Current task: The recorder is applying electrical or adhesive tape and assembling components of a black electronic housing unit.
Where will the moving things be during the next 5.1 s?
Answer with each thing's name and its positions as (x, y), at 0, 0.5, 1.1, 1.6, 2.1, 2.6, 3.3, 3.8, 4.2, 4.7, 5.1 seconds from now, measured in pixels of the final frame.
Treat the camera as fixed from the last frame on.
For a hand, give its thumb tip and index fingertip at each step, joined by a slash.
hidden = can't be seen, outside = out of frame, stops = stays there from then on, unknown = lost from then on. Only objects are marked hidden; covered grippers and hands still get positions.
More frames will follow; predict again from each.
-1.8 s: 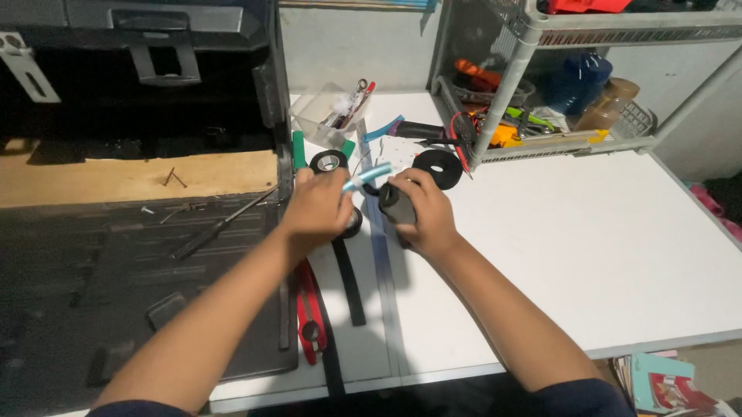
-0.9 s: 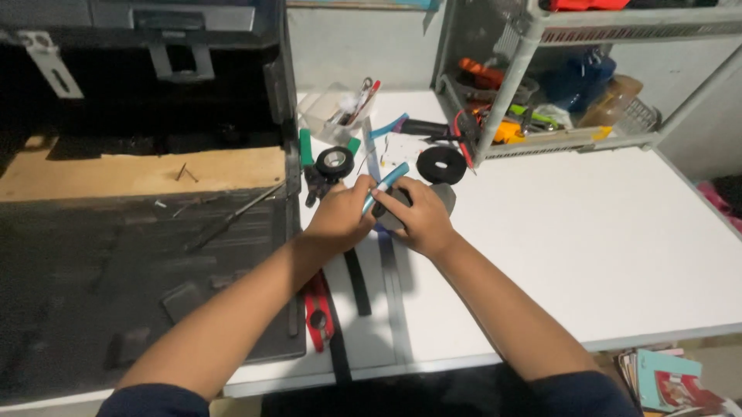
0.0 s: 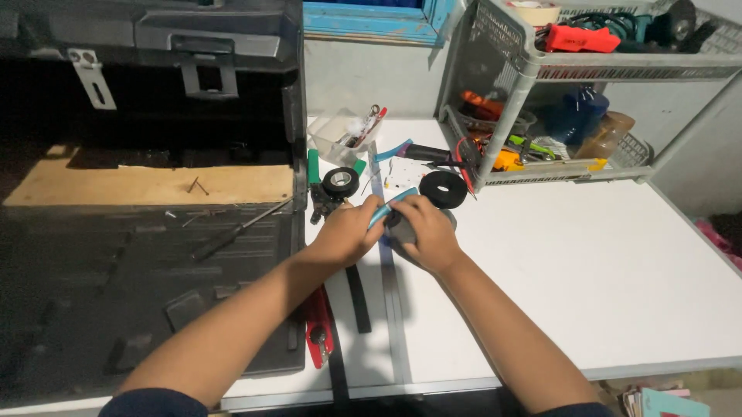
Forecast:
gray and green cloth with black trim: (401, 229) (435, 203) (400, 223) (398, 223) (397, 222) (401, 220) (446, 210) (412, 228) (423, 213) (374, 161) (370, 169)
slim light blue cutter: (392, 205) (396, 206) hidden hidden hidden hidden (383, 174) (379, 202) (393, 180) (363, 125) (355, 140)
left hand: (385, 222)/(381, 206) (379, 219)/(379, 204) (386, 229)/(385, 216) (389, 234)/(377, 227) (378, 229)/(382, 227) (376, 220)/(377, 221) (355, 186)/(360, 185) (363, 202)/(365, 193) (357, 207)/(353, 176) (359, 218)/(356, 188) (362, 219)/(362, 200)
right hand: (400, 239)/(394, 204) (435, 217)/(438, 182) (387, 232)/(390, 203) (381, 230)/(398, 213) (387, 229)/(394, 219) (385, 225)/(390, 214) (463, 169)/(455, 180) (398, 212)/(396, 201) (420, 188)/(423, 177) (383, 128)/(386, 128) (373, 139)/(376, 139)

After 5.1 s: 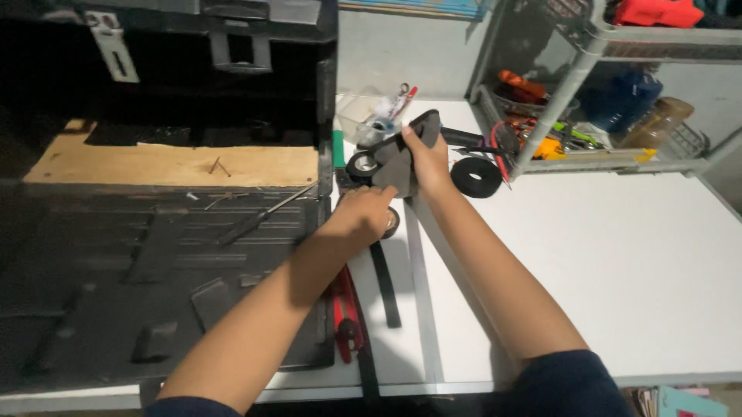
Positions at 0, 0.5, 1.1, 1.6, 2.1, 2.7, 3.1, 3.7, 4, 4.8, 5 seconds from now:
gray and green cloth with black trim: (401, 160) (447, 226) (435, 225) (432, 223) (438, 218) (439, 225) (419, 247) (417, 251) (416, 248) (427, 242) (450, 218)
red utility knife with black knob: (347, 315) (347, 315) (358, 338) (394, 298) (383, 236) (389, 232) (396, 232) (389, 224) (391, 226) (390, 231) (389, 238)
left hand: (391, 214)/(392, 193) (399, 221)/(393, 209) (340, 347)/(368, 312) (408, 309)/(393, 294) (392, 215)/(390, 213) (393, 228)/(389, 207) (390, 224)/(396, 204) (381, 214)/(390, 195) (382, 215)/(392, 197) (383, 214)/(393, 202) (390, 218)/(401, 210)
right hand: (406, 128)/(409, 127) (436, 220)/(451, 193) (425, 232)/(426, 203) (421, 231)/(424, 200) (426, 226)/(444, 196) (435, 235)/(442, 196) (412, 263)/(409, 221) (413, 264)/(402, 230) (410, 264)/(401, 223) (426, 253)/(419, 212) (446, 221)/(450, 189)

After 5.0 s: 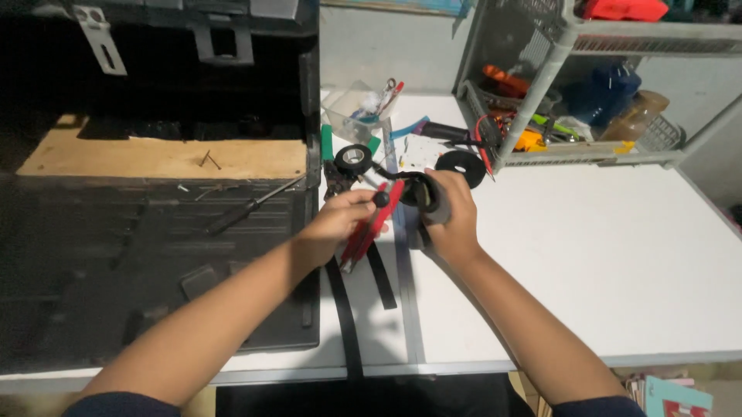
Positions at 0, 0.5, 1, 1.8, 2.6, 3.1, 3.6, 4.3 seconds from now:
gray and green cloth with black trim: (429, 202) (414, 220) (407, 227) (392, 217) (367, 214) (367, 226) (375, 229) (385, 230)
red utility knife with black knob: (372, 225) (368, 229) (366, 229) (369, 214) (343, 177) (352, 182) (365, 180) (373, 183)
left hand: (372, 204)/(384, 197) (373, 191)/(386, 206) (369, 192)/(380, 210) (374, 209)/(393, 185) (341, 178)/(354, 166) (346, 184)/(362, 174) (354, 186)/(366, 180) (357, 201)/(368, 177)
right hand: (425, 205)/(428, 173) (403, 224)/(404, 189) (396, 234)/(395, 200) (401, 224)/(388, 197) (363, 266)/(343, 218) (378, 270)/(351, 219) (384, 255)/(357, 217) (392, 256)/(366, 216)

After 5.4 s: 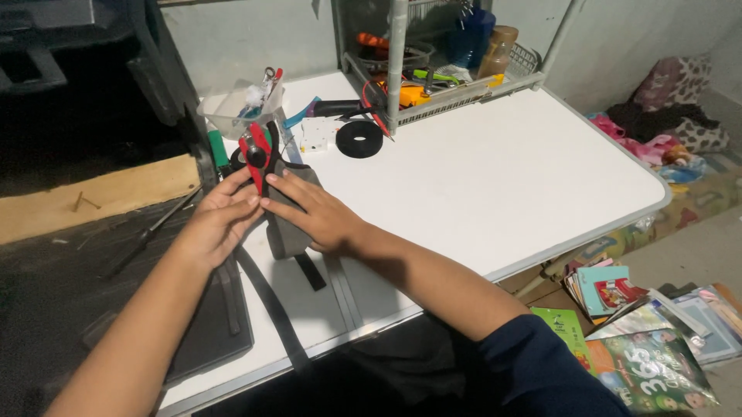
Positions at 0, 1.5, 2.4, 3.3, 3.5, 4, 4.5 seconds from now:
gray and green cloth with black trim: (290, 208) (425, 148) (447, 144) (351, 169) (338, 173) (334, 168) (312, 181)
red utility knife with black knob: (259, 164) (385, 136) (444, 80) (424, 69) stops
left hand: (253, 199)/(257, 167) (385, 146)/(391, 147) (432, 97)/(432, 94) (265, 217)/(281, 202) (239, 198)/(244, 176) (259, 222)/(254, 202) (266, 224)/(256, 211)
right hand: (309, 227)/(263, 201) (425, 113)/(416, 113) (466, 109)/(460, 108) (339, 169)/(354, 136) (326, 172)/(337, 144) (323, 167)/(334, 146) (305, 182)/(314, 155)

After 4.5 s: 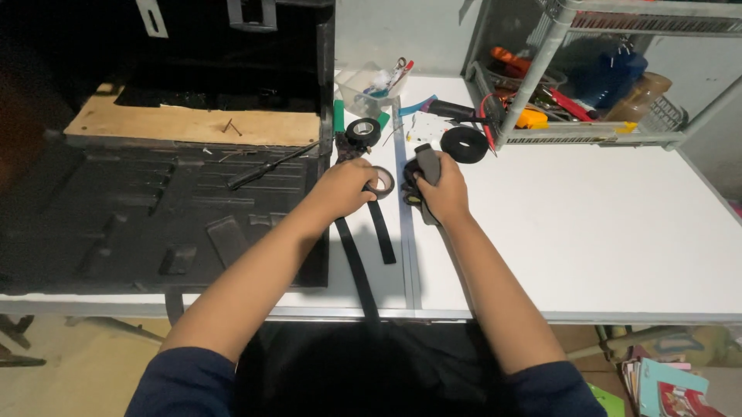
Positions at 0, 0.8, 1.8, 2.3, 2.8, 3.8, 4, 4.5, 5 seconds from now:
gray and green cloth with black trim: (424, 177) (422, 198) (419, 194) (417, 196) (418, 195) (426, 195) (420, 195) (411, 204) (420, 198)
black electrical tape roll: (378, 182) (399, 174) (402, 160) (399, 167) (392, 176) (372, 174) (378, 177) (363, 164) (364, 160)
left hand: (374, 200)/(371, 186) (388, 196)/(390, 180) (386, 176)/(375, 166) (380, 175)/(379, 171) (392, 201)/(390, 154) (381, 168)/(381, 170) (374, 157)/(390, 171) (344, 142)/(375, 158) (343, 138)/(364, 151)
right hand: (418, 176)/(435, 155) (439, 162)/(421, 156) (422, 168)/(411, 158) (423, 167)/(412, 160) (415, 173)/(412, 163) (456, 168)/(421, 161) (446, 165)/(424, 145) (417, 177)/(403, 171) (432, 178)/(459, 152)

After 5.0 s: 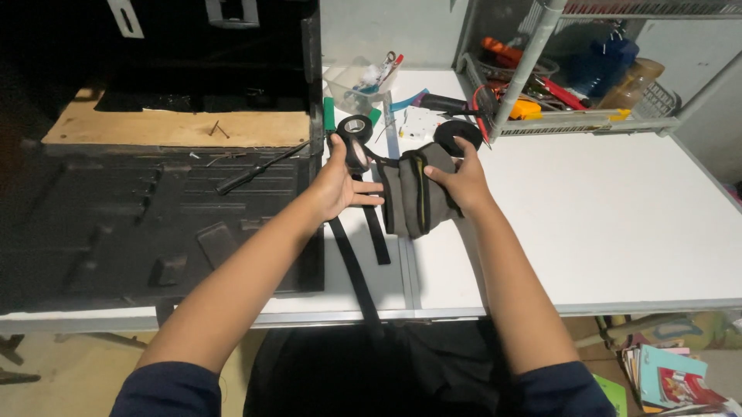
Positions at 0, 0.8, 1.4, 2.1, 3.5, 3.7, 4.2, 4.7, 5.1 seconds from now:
gray and green cloth with black trim: (415, 191) (405, 191) (404, 191) (391, 186) (403, 165) (407, 174) (439, 158) (421, 171) (413, 173)
black electrical tape roll: (356, 155) (358, 162) (346, 151) (349, 155) (352, 163) (368, 174) (373, 185) (379, 199) (368, 188)
left hand: (333, 133)/(356, 146) (343, 137)/(351, 149) (334, 130)/(348, 142) (332, 131)/(359, 146) (338, 133)/(363, 157) (374, 164)/(377, 151) (383, 189)/(390, 163) (389, 211)/(393, 195) (376, 177)/(383, 168)
right hand: (427, 170)/(453, 142) (402, 179)/(412, 189) (429, 194)/(448, 188) (384, 206)/(405, 194) (397, 180)/(412, 146) (407, 173)/(409, 146) (499, 142)/(440, 123) (459, 155)/(417, 142) (448, 152)/(408, 146)

